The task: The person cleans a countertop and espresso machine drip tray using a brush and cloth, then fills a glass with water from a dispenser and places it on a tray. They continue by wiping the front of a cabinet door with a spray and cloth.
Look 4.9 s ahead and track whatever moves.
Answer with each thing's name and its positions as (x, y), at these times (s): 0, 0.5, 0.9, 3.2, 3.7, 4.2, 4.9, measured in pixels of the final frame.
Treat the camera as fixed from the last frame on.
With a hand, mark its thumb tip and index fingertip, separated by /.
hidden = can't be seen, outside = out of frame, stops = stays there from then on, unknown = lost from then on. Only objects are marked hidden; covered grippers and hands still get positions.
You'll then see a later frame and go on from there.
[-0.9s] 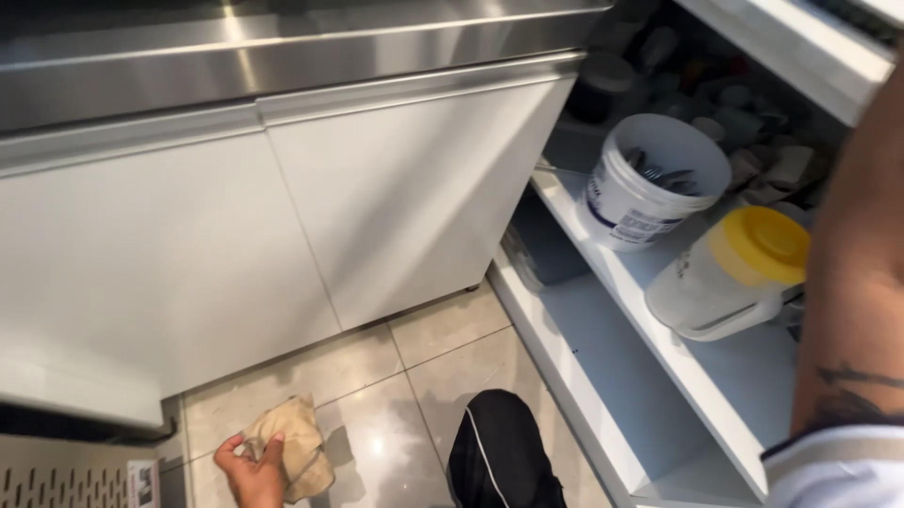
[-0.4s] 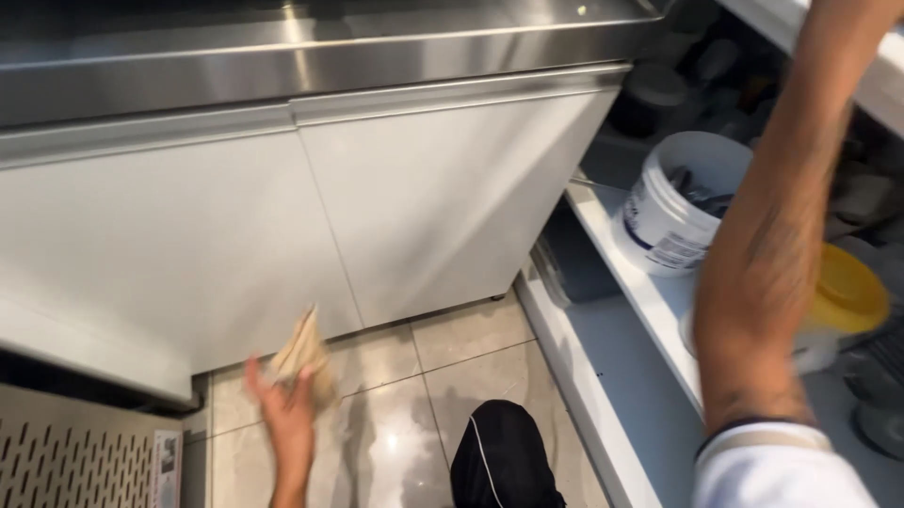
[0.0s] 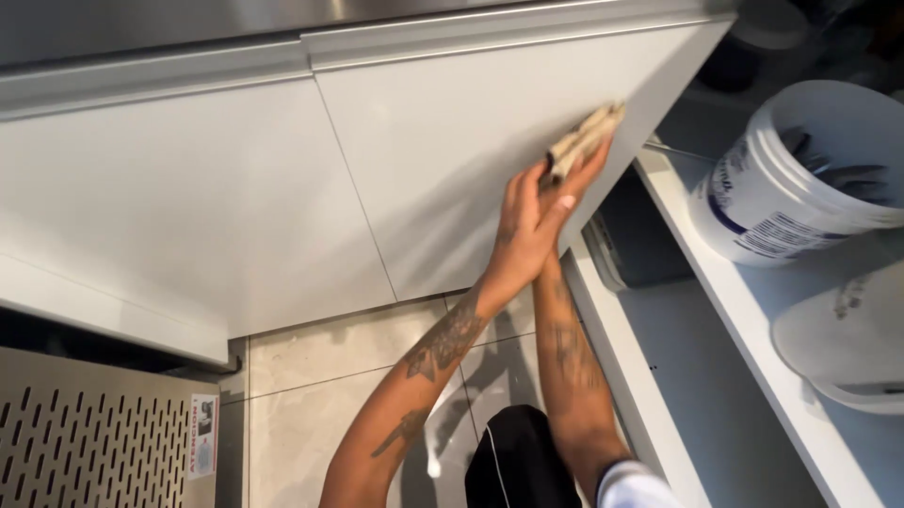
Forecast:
beige cleaning cloth: (583, 141) (469, 239) (459, 169) (84, 214) (95, 315) outside (381, 102)
left hand: (540, 204)/(518, 168) (345, 412)/(354, 414) (381, 417)/(381, 418) (309, 455)/(310, 439) unknown
right hand: (567, 155)/(605, 136) (466, 236)/(469, 222) (442, 185)/(457, 162) (73, 241)/(24, 230) (70, 333)/(62, 296) outside (348, 122)/(377, 69)

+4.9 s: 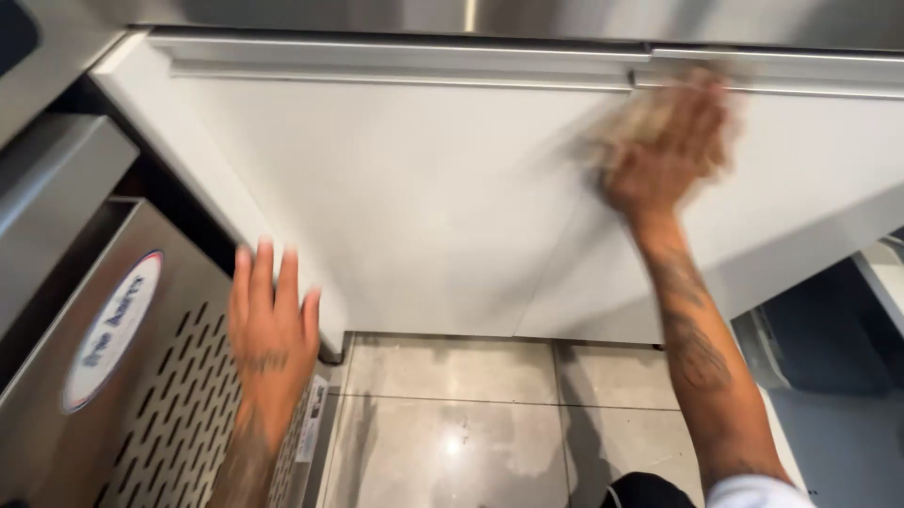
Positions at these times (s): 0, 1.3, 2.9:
beige cleaning cloth: (664, 130) (612, 181) (570, 269)
left hand: (314, 288)/(291, 255) (420, 449)/(425, 427) (388, 473)/(384, 464)
right hand: (616, 143)/(675, 98) (449, 224)/(453, 199) (601, 265)/(607, 263)

